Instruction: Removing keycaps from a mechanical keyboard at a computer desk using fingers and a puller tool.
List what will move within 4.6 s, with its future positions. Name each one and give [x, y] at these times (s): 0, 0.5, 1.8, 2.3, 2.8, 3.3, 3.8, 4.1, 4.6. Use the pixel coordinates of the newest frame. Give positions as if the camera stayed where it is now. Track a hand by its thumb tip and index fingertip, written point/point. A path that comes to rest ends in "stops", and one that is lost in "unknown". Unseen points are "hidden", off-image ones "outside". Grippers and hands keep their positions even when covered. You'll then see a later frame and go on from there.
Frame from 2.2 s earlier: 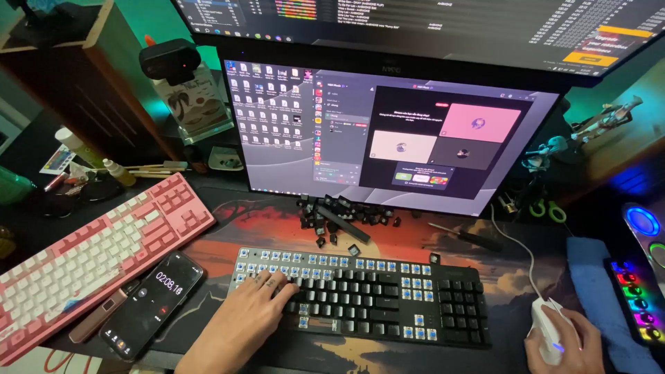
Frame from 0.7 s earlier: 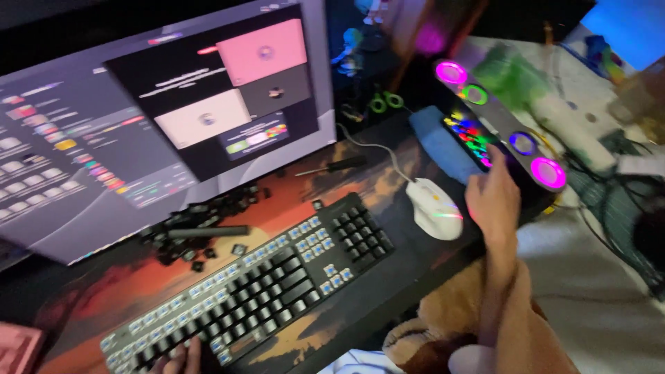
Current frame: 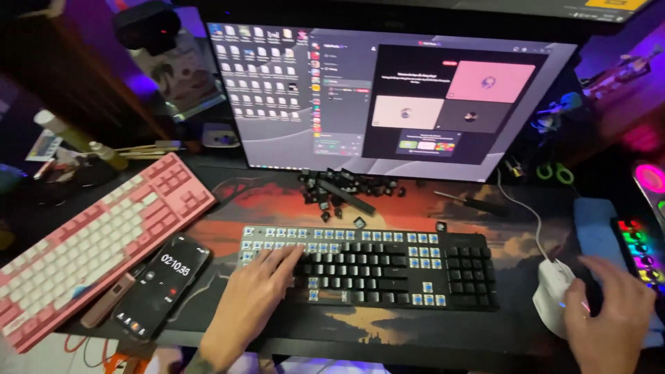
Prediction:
white wired mouse: [554, 297] [545, 281] [557, 280] [557, 280] [558, 280] [546, 279] stops
left hand: [285, 275]/[302, 244] [288, 224]/[330, 192] [271, 294]/[278, 261] [273, 296]/[280, 268] [276, 297]/[282, 269] [266, 293]/[278, 264] [281, 248]/[318, 218] [278, 250]/[317, 223] [263, 290]/[264, 256]
right hand: [581, 281]/[584, 259] [540, 283]/[545, 258] [551, 283]/[561, 258] [550, 284]/[561, 258] [550, 283]/[558, 259] [541, 284]/[545, 259] [537, 281]/[540, 258] stops

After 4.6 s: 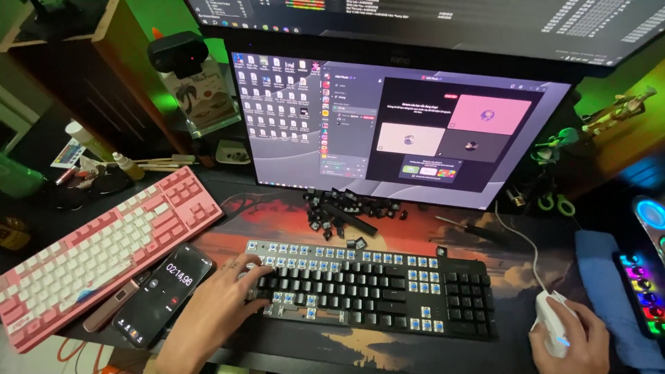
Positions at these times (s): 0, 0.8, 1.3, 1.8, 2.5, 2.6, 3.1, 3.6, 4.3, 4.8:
left hand: [265, 302]/[270, 268] [261, 306]/[274, 272] [264, 310]/[274, 280] [268, 288]/[276, 264] [301, 251]/[301, 227] [285, 269]/[282, 249] [250, 301]/[250, 272] [243, 301]/[248, 285] [259, 294]/[264, 264] [257, 293]/[271, 259]

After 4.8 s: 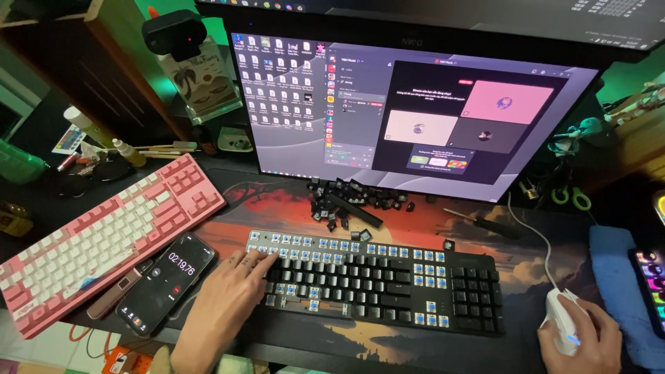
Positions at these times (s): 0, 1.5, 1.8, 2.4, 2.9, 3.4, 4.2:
left hand: [259, 284]/[273, 249] [254, 292]/[272, 257] [267, 275]/[276, 247] [298, 232]/[349, 204] [275, 278]/[282, 253] [251, 277]/[275, 250] [264, 269]/[263, 253]

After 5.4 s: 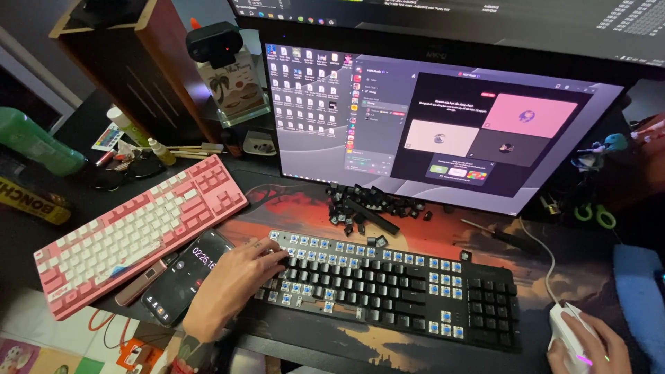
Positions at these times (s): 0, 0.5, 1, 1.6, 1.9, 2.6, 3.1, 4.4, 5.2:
left hand: [283, 269]/[284, 253] [285, 267]/[283, 251] [283, 269]/[284, 252] [285, 268]/[285, 251] [284, 268]/[285, 251] [256, 270]/[278, 252] [272, 264]/[280, 250] [299, 273]/[302, 249] [288, 283]/[297, 256]

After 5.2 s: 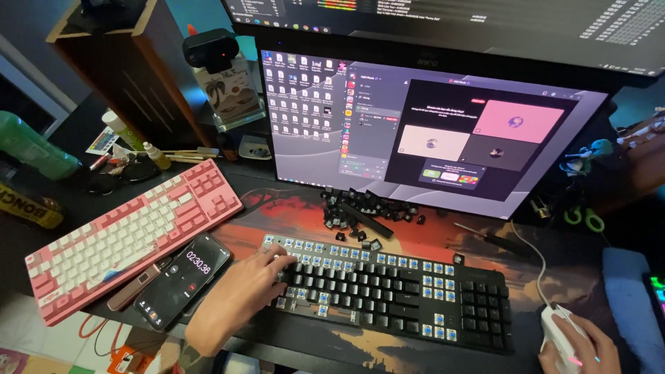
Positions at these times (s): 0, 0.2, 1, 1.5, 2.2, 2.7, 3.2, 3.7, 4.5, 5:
left hand: [283, 287]/[291, 259] [285, 286]/[291, 259] [286, 285]/[293, 259] [285, 283]/[282, 272] [290, 284]/[298, 262] [287, 290]/[298, 266] [282, 284]/[297, 261] [302, 258]/[334, 237] [289, 286]/[294, 267] [281, 281]/[291, 266]
right hand: [548, 338]/[554, 315] [550, 341]/[554, 316] [549, 343]/[553, 314] [547, 340]/[553, 315] [548, 337]/[554, 313] [550, 341]/[557, 314] [555, 331]/[568, 312] [548, 331]/[557, 314] [547, 337]/[553, 314] [555, 330]/[568, 310]

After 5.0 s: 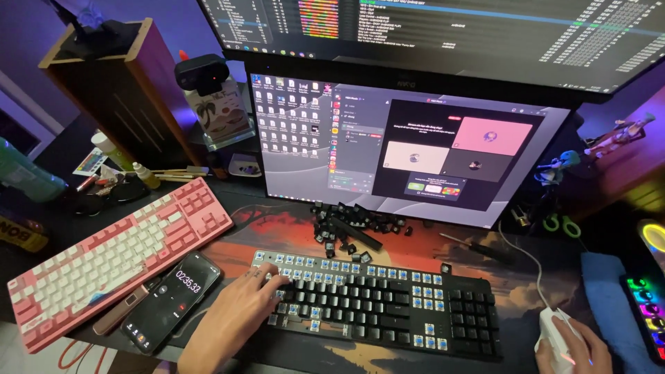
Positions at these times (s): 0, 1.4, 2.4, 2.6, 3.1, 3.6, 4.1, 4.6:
left hand: [273, 299]/[283, 283] [281, 299]/[283, 287] [286, 303]/[291, 290] stops

